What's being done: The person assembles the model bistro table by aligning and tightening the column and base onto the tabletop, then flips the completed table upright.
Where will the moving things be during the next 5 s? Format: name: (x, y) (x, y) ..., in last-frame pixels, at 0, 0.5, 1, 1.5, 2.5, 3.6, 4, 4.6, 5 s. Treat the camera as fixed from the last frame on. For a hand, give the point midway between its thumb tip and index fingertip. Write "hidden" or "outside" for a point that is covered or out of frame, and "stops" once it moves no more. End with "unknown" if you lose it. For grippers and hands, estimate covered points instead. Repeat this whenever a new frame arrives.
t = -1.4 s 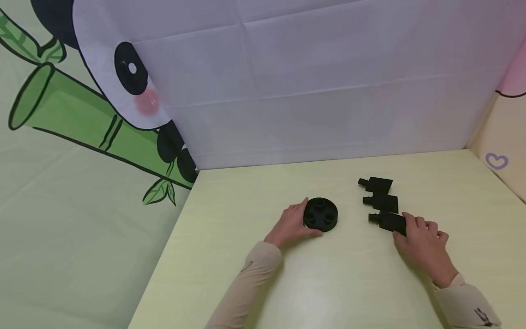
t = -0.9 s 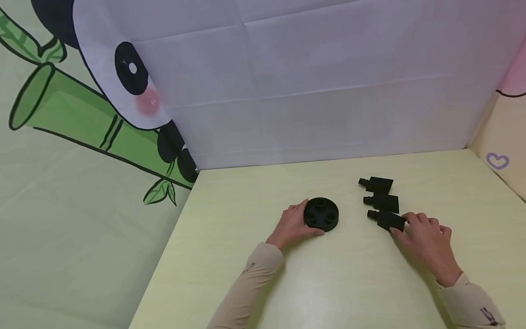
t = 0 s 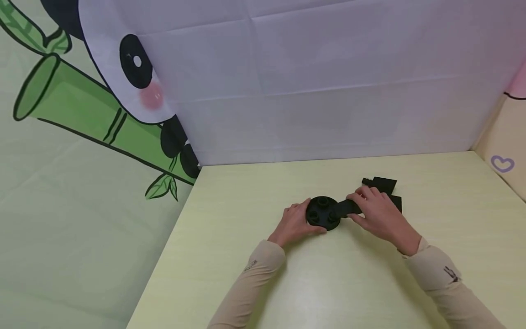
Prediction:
black table leg with threaded peg: (346, 208) (334, 208) (335, 210) (334, 210) (333, 205) (335, 204) (337, 205) stops
right hand: (341, 208) (325, 206) (330, 209) (326, 206) (327, 203) (330, 197) (333, 199) stops

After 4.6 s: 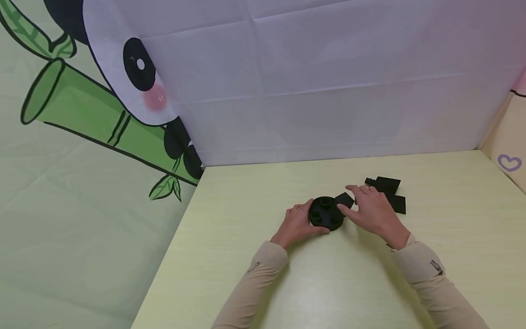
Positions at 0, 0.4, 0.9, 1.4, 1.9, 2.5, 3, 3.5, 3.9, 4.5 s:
right hand: (335, 198) (336, 202) (337, 205) (338, 209) (334, 206) (333, 211) (333, 212) (328, 209) (325, 207) (325, 204)

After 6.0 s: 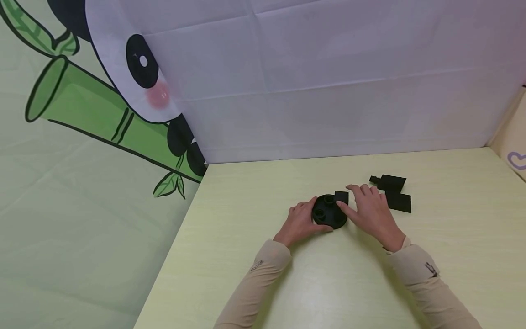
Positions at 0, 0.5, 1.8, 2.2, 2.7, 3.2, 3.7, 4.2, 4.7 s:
black table leg with threaded peg: (396, 201) (396, 201) (396, 201) (396, 201) (396, 201) (392, 199) (392, 201) (366, 188) (337, 193)
right hand: (335, 197) (340, 199) (340, 206) (341, 208) (341, 207) (383, 195) (390, 205) (361, 190) (331, 191)

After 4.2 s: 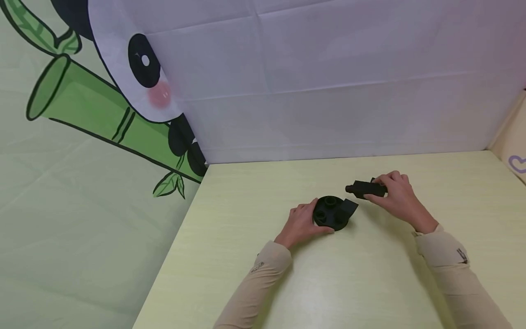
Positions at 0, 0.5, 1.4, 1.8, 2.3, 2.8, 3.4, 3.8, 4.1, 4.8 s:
black table leg with threaded peg: (367, 189) (338, 194) (334, 191) (333, 193) (330, 195) (329, 195) (327, 194) stops
right hand: (362, 191) (332, 192) (324, 188) (327, 192) (324, 193) (323, 193) (316, 190) (316, 188) (318, 187) (320, 186)

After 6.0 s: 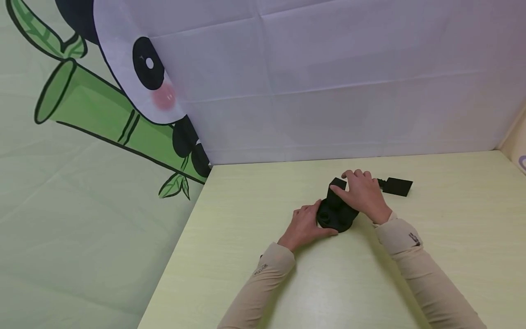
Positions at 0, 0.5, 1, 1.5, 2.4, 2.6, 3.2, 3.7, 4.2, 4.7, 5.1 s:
right hand: (330, 183) (331, 185) (332, 191) (334, 195) (327, 196) (327, 195) (327, 196) (324, 191) stops

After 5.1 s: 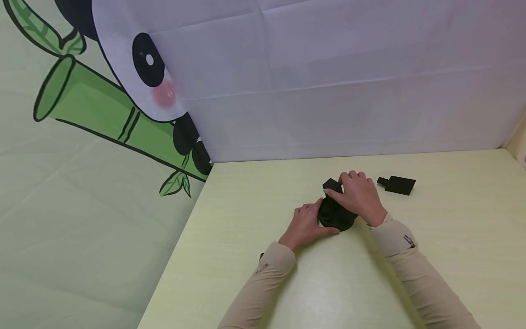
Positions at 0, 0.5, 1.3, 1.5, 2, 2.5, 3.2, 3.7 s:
right hand: (327, 188) (327, 187) (330, 184) (330, 184) (330, 184) (347, 178) (403, 185) (396, 185)

